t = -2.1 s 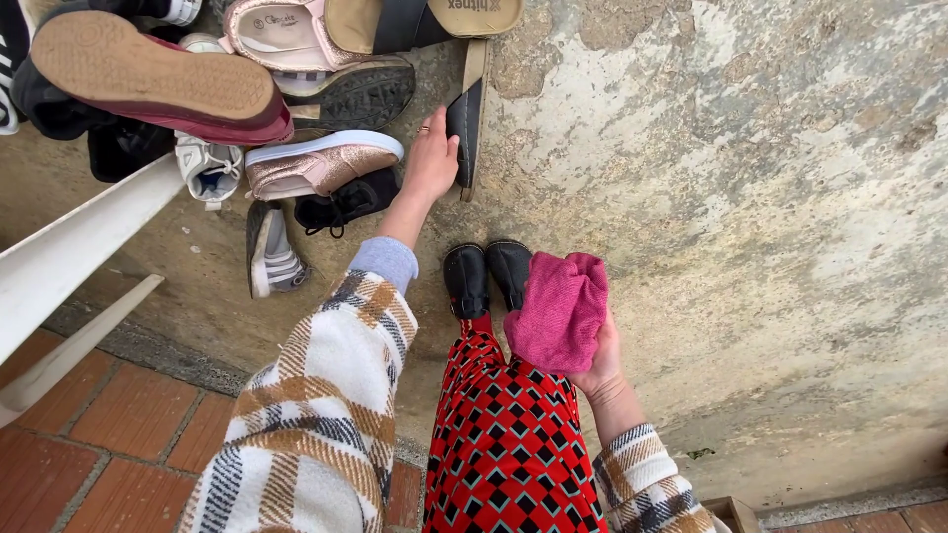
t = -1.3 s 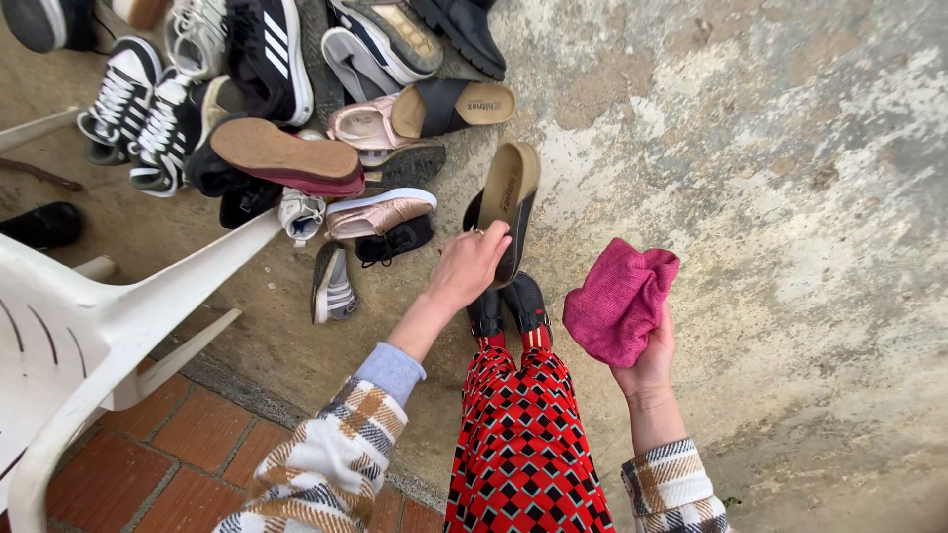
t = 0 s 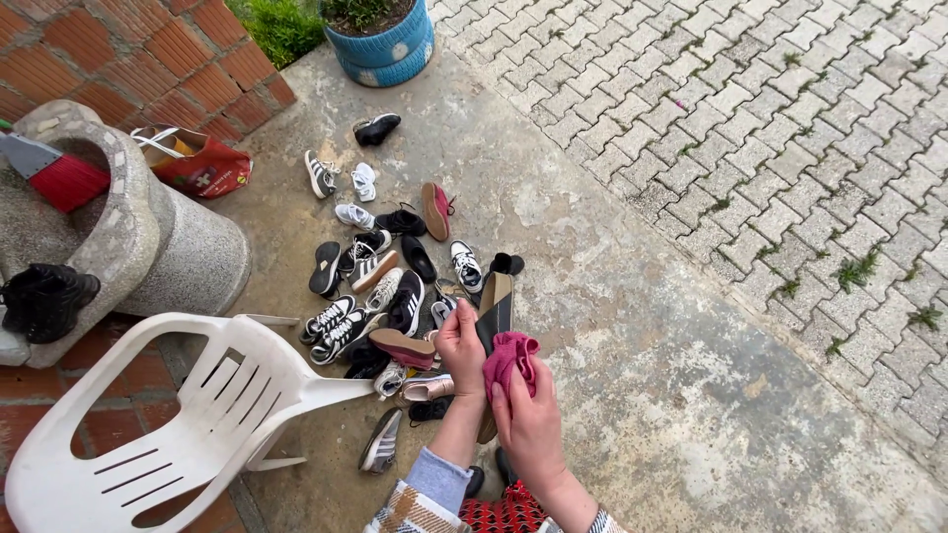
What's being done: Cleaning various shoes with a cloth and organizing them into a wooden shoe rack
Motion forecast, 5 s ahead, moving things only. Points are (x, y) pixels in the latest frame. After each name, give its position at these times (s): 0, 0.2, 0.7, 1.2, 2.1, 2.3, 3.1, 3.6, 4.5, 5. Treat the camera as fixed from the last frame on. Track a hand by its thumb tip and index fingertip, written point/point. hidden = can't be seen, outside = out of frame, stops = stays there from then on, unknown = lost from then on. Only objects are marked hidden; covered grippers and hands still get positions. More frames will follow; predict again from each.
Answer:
black cross-strap sandal with tan footbed: (493, 333) (489, 319) (483, 369) (459, 347) (418, 310) (410, 311) (425, 333) (403, 329) (430, 345) (420, 333)
pink cleaning cloth: (511, 364) (494, 386) (512, 272) (539, 309) (450, 421) (444, 426) (464, 368) (475, 395) (488, 347) (475, 408)
left hand: (461, 303)/(478, 326) (446, 277)/(467, 297) (483, 292)/(483, 324) (493, 397)/(469, 404) (427, 327)/(426, 317) (417, 332)/(413, 319) (416, 360)/(391, 306) (395, 355)/(356, 295) (419, 380)/(388, 316) (399, 361)/(384, 314)
right hand: (498, 388)/(504, 363) (486, 410)/(494, 378) (506, 285)/(510, 263) (512, 293)/(534, 274) (426, 419)/(453, 401) (429, 422)/(435, 407) (464, 356)/(460, 333) (465, 387)/(488, 354) (487, 328)/(491, 308) (489, 364)/(486, 342)

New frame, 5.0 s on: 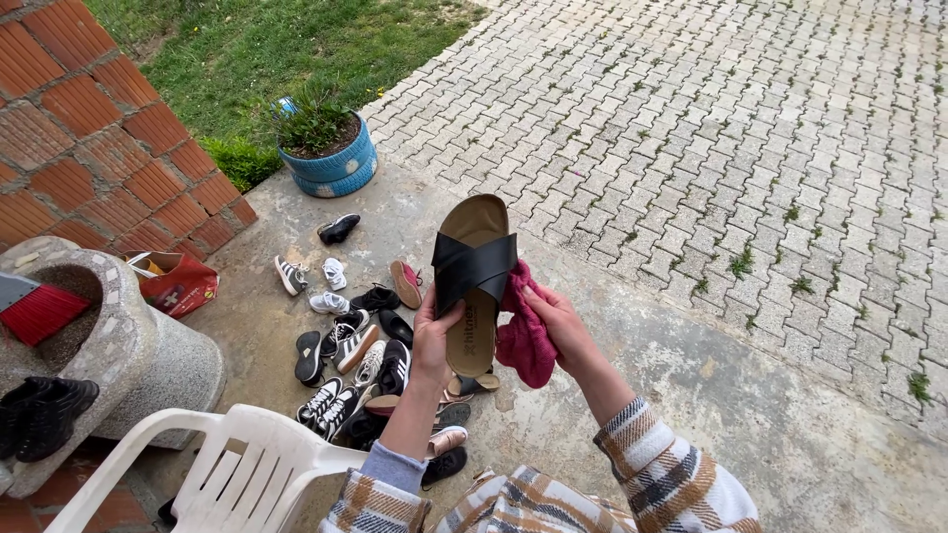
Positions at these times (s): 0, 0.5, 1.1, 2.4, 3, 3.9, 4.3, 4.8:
black cross-strap sandal with tan footbed: (474, 283) (508, 322) (495, 290) (510, 321) (601, 401) outside outside outside
pink cleaning cloth: (523, 329) (560, 257) (551, 266) (607, 284) (745, 436) outside outside outside
left hand: (465, 303)/(447, 274) (488, 340)/(489, 291) (477, 307)/(462, 273) (487, 337)/(480, 298) (573, 396)/(595, 359) outside outside outside
right hand: (527, 288)/(518, 283) (531, 254)/(518, 249) (529, 250)/(532, 240) (597, 295)/(611, 300) (690, 392)/(702, 401) outside outside outside

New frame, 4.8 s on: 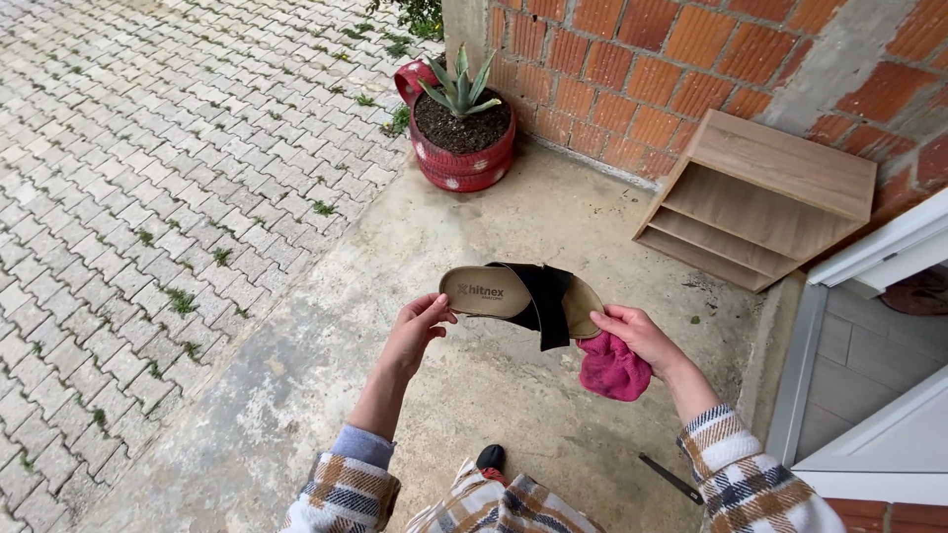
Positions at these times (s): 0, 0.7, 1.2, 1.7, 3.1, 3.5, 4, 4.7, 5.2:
black cross-strap sandal with tan footbed: (524, 301) (626, 280) (764, 287) (825, 281) (813, 258) (795, 271) (770, 281) (765, 279) (762, 287)
pink cleaning cloth: (613, 366) (676, 380) (782, 385) (831, 366) (797, 303) (778, 309) (751, 314) (742, 297) (742, 299)
left hand: (445, 295)/(452, 298) (570, 238)/(567, 241) (687, 290)/(687, 284) (750, 256)/(755, 282) (766, 229)/(767, 238) (765, 247)/(766, 255) (751, 270)/(753, 277) (734, 289)/(736, 295) (724, 283)/(727, 288)
right hand: (590, 316)/(583, 316) (669, 336)/(666, 334) (789, 344)/(786, 347) (840, 328)/(835, 336) (807, 281)/(803, 295) (789, 292)/(786, 303) (763, 301)/(763, 309) (759, 287)/(757, 291) (757, 286)/(753, 291)

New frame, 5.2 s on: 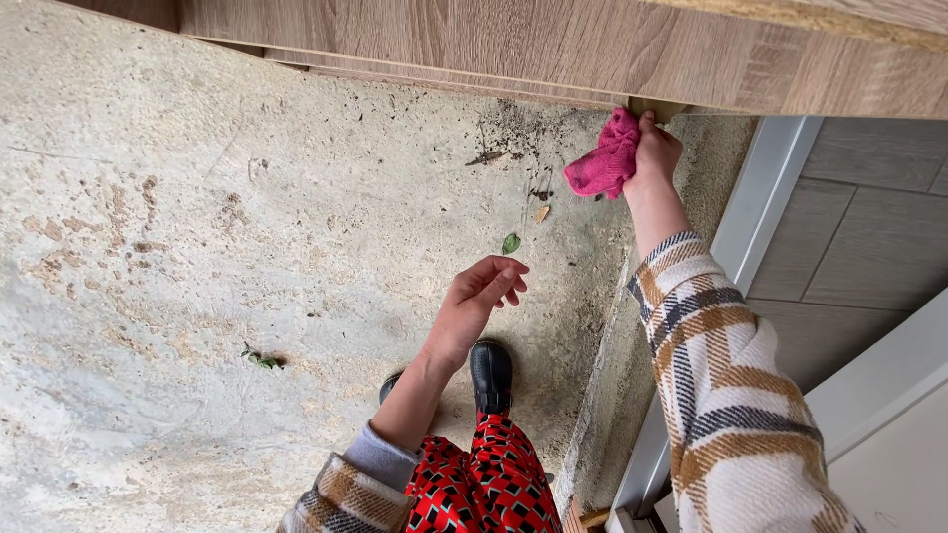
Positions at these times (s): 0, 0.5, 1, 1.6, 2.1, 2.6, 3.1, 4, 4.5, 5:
black cross-strap sandal with tan footbed: (658, 108) (666, 104) (676, 100) (676, 100) (676, 100) (676, 100) hidden hidden hidden hidden
pink cleaning cloth: (604, 157) (614, 160) (602, 312) outside outside hidden hidden outside outside outside
left hand: (514, 268)/(528, 269) (505, 267)/(519, 270) (500, 359)/(517, 360) outside unknown
right hand: (644, 106)/(634, 120) (654, 102)/(641, 134) (651, 271)/(624, 281) outside unknown

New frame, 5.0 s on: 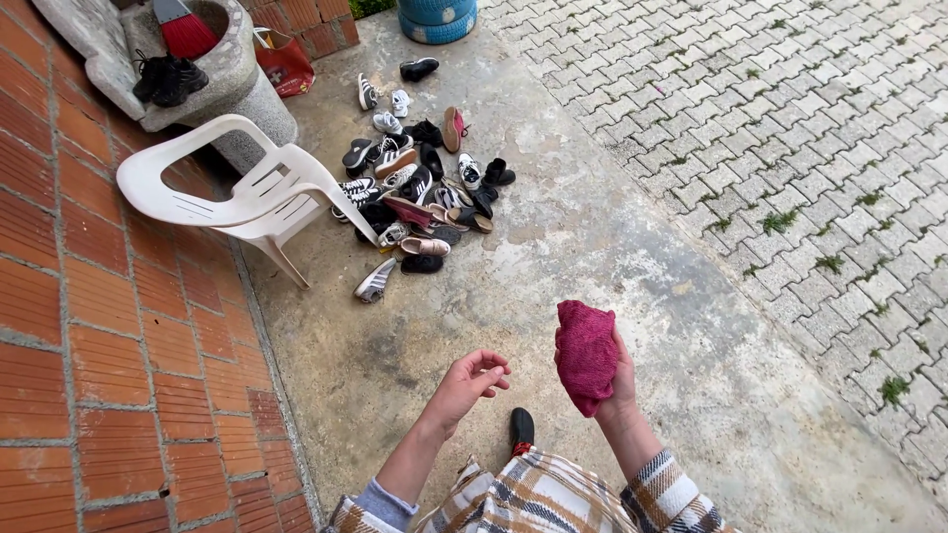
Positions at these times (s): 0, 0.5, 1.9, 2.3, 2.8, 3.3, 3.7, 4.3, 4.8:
black cross-strap sandal with tan footbed: (470, 219) (470, 219) (470, 219) (470, 219) (470, 219) (470, 219) (470, 219) (473, 226) (486, 165)
pink cleaning cloth: (585, 354) (584, 259) (476, 115) (473, 131) (479, 173) (490, 210) (494, 229) (498, 237) (516, 200)
left hand: (502, 368)/(505, 361) (503, 277)/(505, 272) (427, 144)/(429, 142) (437, 169)/(439, 167) (458, 198)/(462, 198) (466, 229)/(473, 229) (468, 242)/(472, 243) (474, 231)/(473, 233) (483, 161)/(483, 170)
right hand: (614, 321)/(565, 311) (601, 228)/(558, 231) (488, 96)/(465, 106) (483, 118)/(464, 126) (492, 165)/(477, 171) (502, 206)/(489, 210) (505, 225)/(493, 229) (510, 234)/(498, 237) (528, 195)/(521, 200)

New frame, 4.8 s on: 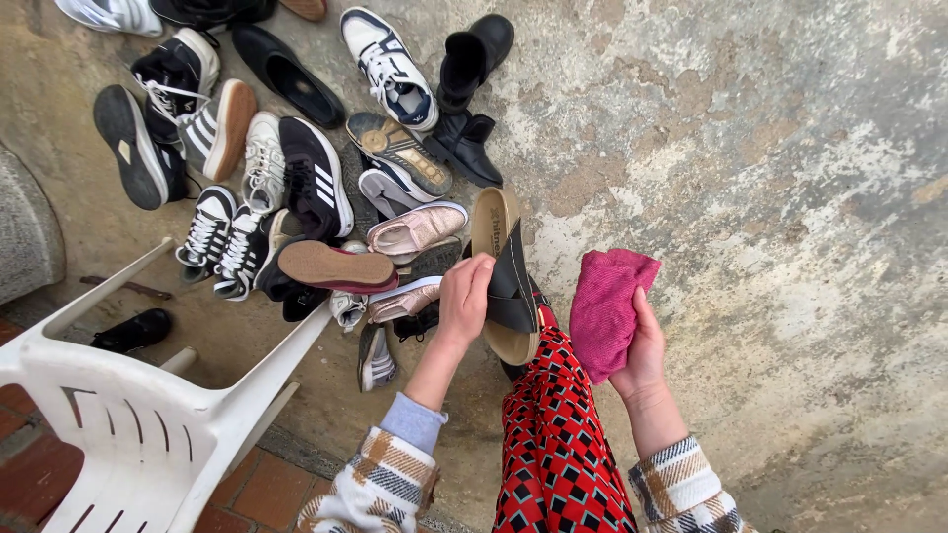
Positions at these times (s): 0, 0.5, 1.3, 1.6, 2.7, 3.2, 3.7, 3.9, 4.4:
black cross-strap sandal with tan footbed: (505, 277) (454, 478) outside outside hidden hidden hidden hidden hidden
pink cleaning cloth: (609, 309) (441, 454) outside hidden hidden hidden hidden hidden hidden
left hand: (489, 261)/(498, 277) (392, 394)/(439, 434) outside unknown
right hand: (638, 291)/(615, 284) (427, 487)/(435, 416) outside unknown

